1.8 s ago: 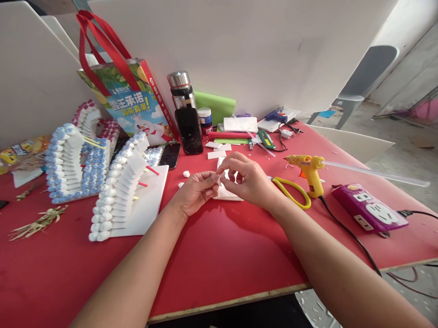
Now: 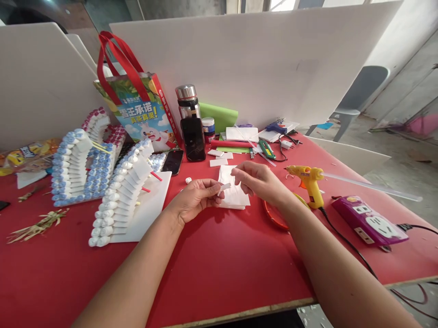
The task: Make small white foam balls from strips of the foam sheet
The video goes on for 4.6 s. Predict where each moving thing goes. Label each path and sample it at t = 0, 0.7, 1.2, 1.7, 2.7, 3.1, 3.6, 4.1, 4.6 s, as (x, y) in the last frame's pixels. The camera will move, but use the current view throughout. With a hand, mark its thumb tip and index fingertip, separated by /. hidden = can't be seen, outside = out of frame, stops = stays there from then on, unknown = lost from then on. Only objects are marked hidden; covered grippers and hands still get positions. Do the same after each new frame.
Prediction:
left hand: (224, 186)/(223, 192) (231, 188)/(229, 188) (230, 187)/(229, 188) (229, 187)/(227, 184) stops
right hand: (233, 176)/(235, 181) (229, 186)/(234, 190) (229, 180)/(239, 193) (228, 187)/(236, 191) (228, 184)/(229, 184) (231, 183)/(230, 186) (228, 182)/(228, 183) (230, 184)/(231, 186) (229, 185)/(229, 189)

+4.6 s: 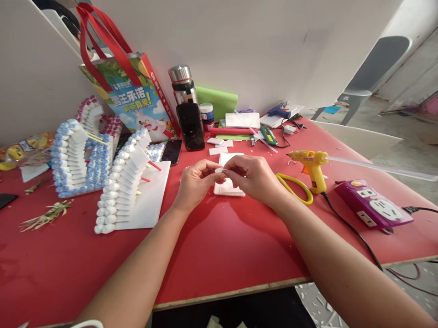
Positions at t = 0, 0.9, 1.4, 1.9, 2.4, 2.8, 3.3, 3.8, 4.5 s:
small white foam piece: (220, 170) (221, 173) (220, 167) (221, 171) (219, 167) (221, 171) (219, 170) (215, 166) (203, 158)
yellow hot glue gun: (312, 162) (312, 162) (312, 162) (312, 162) (312, 162) (312, 162) (312, 162) (306, 156) (253, 154)
left hand: (227, 172)/(223, 170) (229, 177)/(224, 174) (221, 167)/(224, 167) (221, 171)/(224, 171) (218, 170)/(220, 168) (219, 173)/(223, 169) (218, 171)/(223, 171) (215, 170)/(220, 168) (203, 162)/(204, 160)
right hand: (227, 172)/(227, 177) (228, 174)/(224, 179) (234, 152)/(237, 167) (236, 157)/(234, 160) (278, 193)/(282, 193) (278, 194)/(278, 182) (311, 188)/(321, 181) (299, 168)/(295, 169) (244, 166)/(248, 182)

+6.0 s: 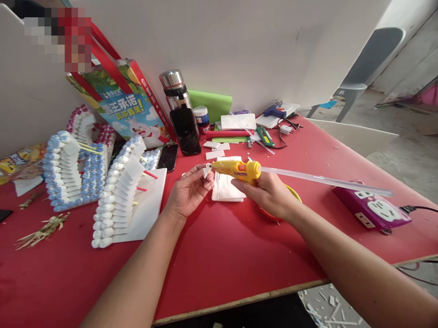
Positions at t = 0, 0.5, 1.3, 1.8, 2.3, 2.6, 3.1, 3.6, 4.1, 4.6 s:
yellow hot glue gun: (241, 171) (243, 171) (247, 166) (239, 173) (240, 172) (240, 172) (243, 171) (244, 169) (256, 161) (299, 161)
right hand: (235, 182)/(255, 191) (235, 183)/(254, 191) (240, 177)/(256, 188) (234, 184)/(256, 193) (235, 182)/(258, 191) (235, 183)/(257, 192) (236, 181)/(259, 191) (236, 180)/(258, 190) (249, 169)/(267, 182) (288, 168)/(300, 176)

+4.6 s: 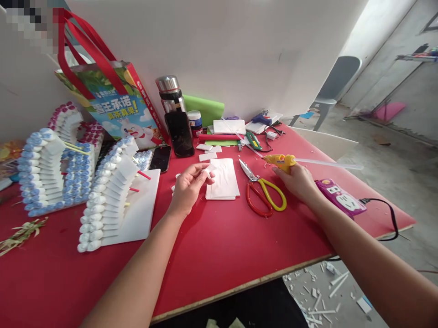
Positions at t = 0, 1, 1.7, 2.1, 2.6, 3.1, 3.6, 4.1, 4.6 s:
left hand: (208, 171)/(210, 167) (207, 172)/(208, 163) (211, 174)/(213, 165) (212, 175)/(215, 166) (214, 175)/(219, 169) (216, 176)/(218, 171) (218, 178)/(216, 174) (215, 176)/(213, 174) (214, 174)/(211, 173)
right hand: (275, 169)/(284, 176) (211, 173)/(213, 168) (216, 172)/(218, 174) (216, 172)/(219, 175) (216, 174)/(218, 176) (218, 177)/(218, 177) (219, 178)/(217, 178) (222, 180)/(211, 175) (222, 181)/(211, 178)

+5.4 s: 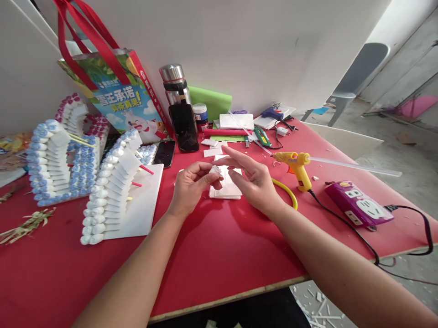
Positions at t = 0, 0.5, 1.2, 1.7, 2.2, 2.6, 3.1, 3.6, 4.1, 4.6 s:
left hand: (219, 172)/(218, 171) (217, 170)/(217, 171) (215, 167)/(212, 175) (216, 169)/(210, 177) (215, 168)/(211, 176) (216, 169)/(210, 177) (215, 167)/(212, 176) (212, 167)/(212, 174) (224, 178)/(222, 171) (221, 177)/(222, 172)
right hand: (233, 172)/(222, 146) (233, 181)/(211, 155) (227, 185)/(205, 157) (228, 186)/(205, 158) (228, 187)/(206, 158) (227, 188)/(208, 153) (226, 188)/(206, 155) (228, 178)/(220, 147) (236, 156)/(244, 163) (229, 162)/(230, 168)

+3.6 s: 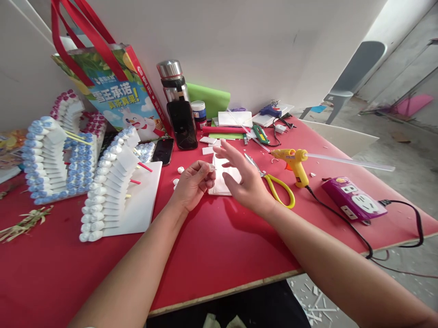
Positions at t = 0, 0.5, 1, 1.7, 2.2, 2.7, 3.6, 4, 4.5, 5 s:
left hand: (210, 164)/(211, 171) (223, 174)/(220, 168) (220, 173)/(221, 168) (221, 171)/(223, 158) (220, 171)/(221, 166) (222, 173)/(220, 155) (216, 167)/(218, 165) stops
right hand: (226, 175)/(218, 143) (234, 152)/(242, 159) (227, 159)/(228, 165) (220, 167)/(225, 171) (219, 171)/(221, 172) (221, 163)/(226, 168) (225, 161)/(233, 167) (237, 152)/(244, 163) (264, 188)/(272, 187) unknown

